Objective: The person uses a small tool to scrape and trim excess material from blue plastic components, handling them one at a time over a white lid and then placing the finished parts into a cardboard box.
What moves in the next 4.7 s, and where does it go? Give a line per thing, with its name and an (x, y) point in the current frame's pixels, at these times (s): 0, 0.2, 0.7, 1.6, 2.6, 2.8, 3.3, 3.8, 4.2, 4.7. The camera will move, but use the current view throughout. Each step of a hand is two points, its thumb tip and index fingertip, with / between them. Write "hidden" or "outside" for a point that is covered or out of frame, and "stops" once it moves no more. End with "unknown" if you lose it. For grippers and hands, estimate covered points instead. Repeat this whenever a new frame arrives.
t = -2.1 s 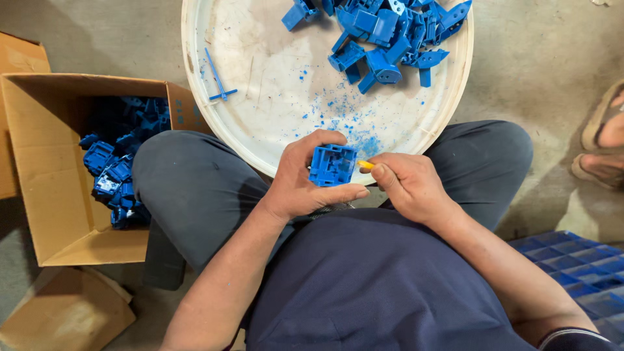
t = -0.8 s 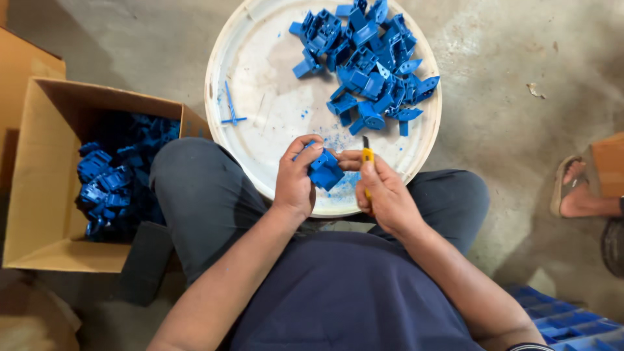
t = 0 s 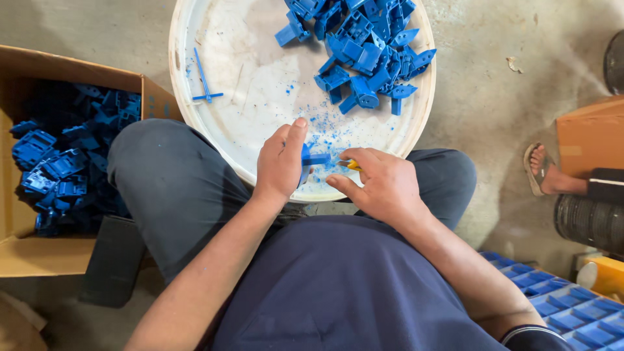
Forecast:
yellow utility knife: (353, 165) (351, 164) (348, 167) (352, 167) (346, 191) (383, 150) (390, 79) (356, 160) (352, 140) (341, 147)
blue plastic component: (308, 159) (315, 163) (317, 166) (317, 161) (310, 193) (175, 157) hidden hidden hidden hidden
blue plastic component: hidden hidden hidden hidden hidden hidden (383, 68) (318, 147) (324, 143) (315, 150)
left hand: (301, 123)/(302, 152) (305, 123)/(301, 157) (310, 128)/(303, 157) (329, 151)/(314, 142) (310, 162)/(316, 172) (193, 145)/(178, 144) (289, 155)/(276, 132) (312, 122)/(325, 124) (322, 134)/(326, 124) (308, 111)/(319, 114)
right hand: (331, 179)/(344, 158) (325, 177)/(345, 158) (324, 177)/(350, 170) (329, 186)/(345, 172) (342, 194)/(332, 187) (371, 156)/(370, 148) (373, 78)/(384, 91) (341, 164)/(346, 152) (355, 143)/(344, 132) (332, 157)/(328, 141)

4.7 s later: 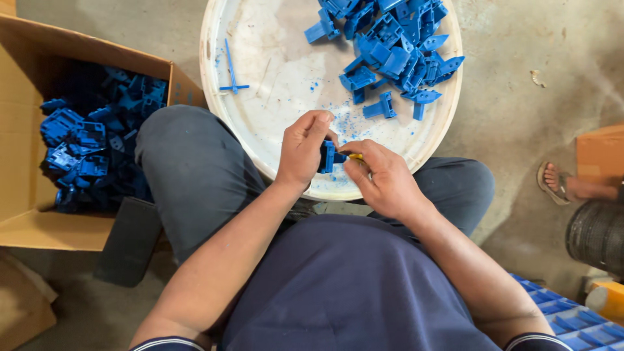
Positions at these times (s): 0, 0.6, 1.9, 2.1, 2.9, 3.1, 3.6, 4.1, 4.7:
yellow utility knife: (356, 156) (351, 161) (351, 166) (351, 170) (351, 165) (351, 167) (350, 172) stops
left hand: (325, 118)/(335, 121) (337, 134)/(337, 124) stops
right hand: (346, 166)/(343, 149) (323, 190)/(347, 159) (323, 189)/(349, 167) (323, 186)/(351, 169) (323, 184)/(351, 165) (322, 183)/(352, 167) (323, 184)/(354, 176) (324, 184)/(354, 174) (323, 184)/(357, 180)

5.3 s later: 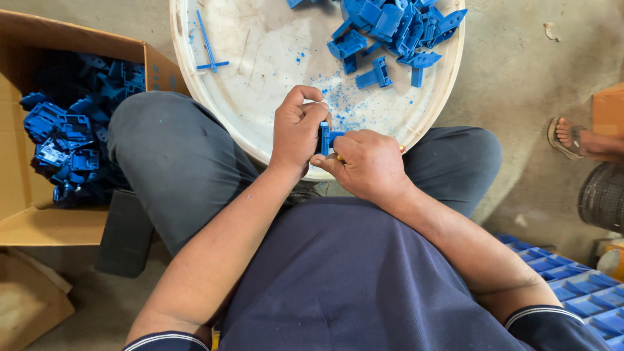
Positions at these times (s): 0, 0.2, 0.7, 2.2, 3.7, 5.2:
yellow utility knife: (339, 157) (350, 142) (359, 127) (353, 136) stops
blue plastic component: (326, 138) (327, 135) (332, 136) (332, 137) (336, 137) (335, 115)
left hand: (324, 109)/(321, 101) (321, 107)/(318, 99) (322, 101)/(332, 120) (327, 103)/(328, 129) (334, 106)/(328, 133) (336, 119)/(332, 123)
right hand: (313, 165)/(349, 161) (324, 155)/(347, 147) (329, 156)/(357, 129) (320, 165)/(353, 136) (319, 163)/(352, 144) (331, 138)/(356, 146)

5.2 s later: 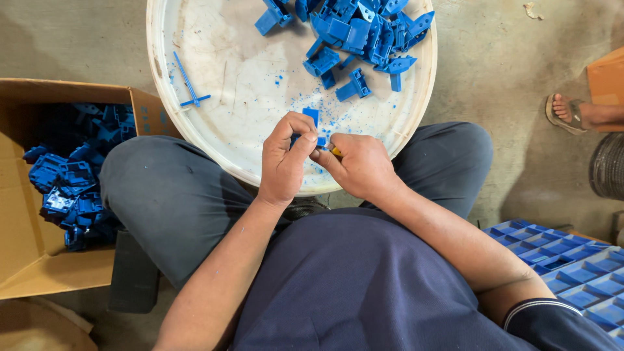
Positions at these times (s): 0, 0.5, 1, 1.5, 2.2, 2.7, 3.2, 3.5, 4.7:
yellow utility knife: (335, 151) (336, 151) hidden hidden hidden hidden hidden (321, 158) (332, 151)
blue plastic component: (311, 133) (312, 133) (301, 146) (299, 151) (302, 151) (302, 151) (303, 151) (303, 149) (312, 155)
left hand: (313, 136)/(309, 141) (313, 139)/(309, 142) (301, 121)/(299, 134) (291, 116)/(286, 141) (294, 116)/(289, 143) (295, 116)/(289, 143) (295, 116)/(289, 143) (295, 115)/(289, 142) (314, 121)/(309, 144)
right hand: (313, 153)/(339, 158) (314, 156)/(340, 157) (319, 159)/(324, 166) (313, 163)/(311, 157) (311, 164)/(312, 159) (312, 163)/(312, 157) (309, 165)/(311, 159) (310, 162)/(312, 152) (308, 187)/(327, 150)

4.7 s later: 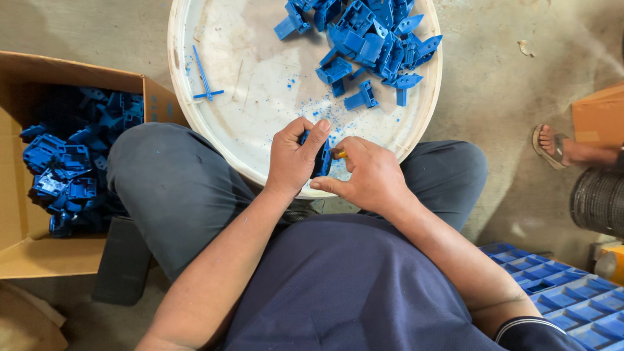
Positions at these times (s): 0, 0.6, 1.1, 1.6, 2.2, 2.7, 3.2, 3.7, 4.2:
yellow utility knife: (340, 154) (337, 158) (334, 161) (339, 154) (336, 158) (332, 161) (334, 162) stops
right hand: (314, 187)/(336, 153) (313, 194)/(337, 158) (308, 186)/(334, 159) (310, 191)/(339, 155) (310, 186)/(339, 159) (306, 184)/(332, 161) (307, 185)/(336, 162) (309, 183)/(335, 163) (308, 182)/(338, 167)

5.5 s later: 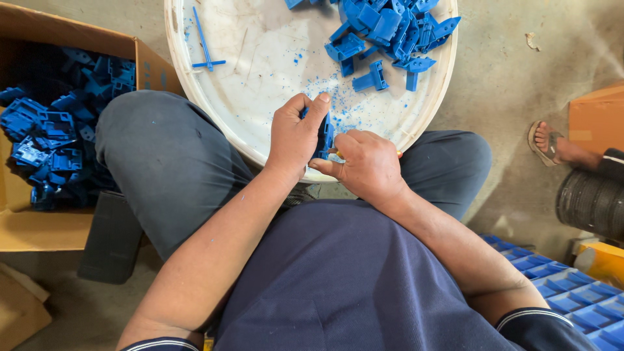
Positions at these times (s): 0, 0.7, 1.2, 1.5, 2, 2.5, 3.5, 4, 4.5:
yellow utility knife: (338, 152) (348, 145) (352, 132) (355, 123) (349, 134) (362, 145) (346, 175) (360, 138) (351, 146)
left hand: (327, 96)/(316, 124) (306, 90)/(314, 109) (303, 89)/(306, 118) (317, 98)/(313, 122) (319, 99)/(314, 121) (324, 99)/(318, 122) (316, 98)/(311, 118) (324, 102)/(318, 123) (322, 102)/(316, 123)
right hand: (314, 165)/(346, 156) (323, 147)/(347, 154) (345, 133)/(341, 145) (348, 121)/(353, 122) (338, 135)/(342, 136) (343, 145)/(354, 138) (335, 153)/(338, 155) (337, 141)/(353, 133) (335, 147)/(341, 144)

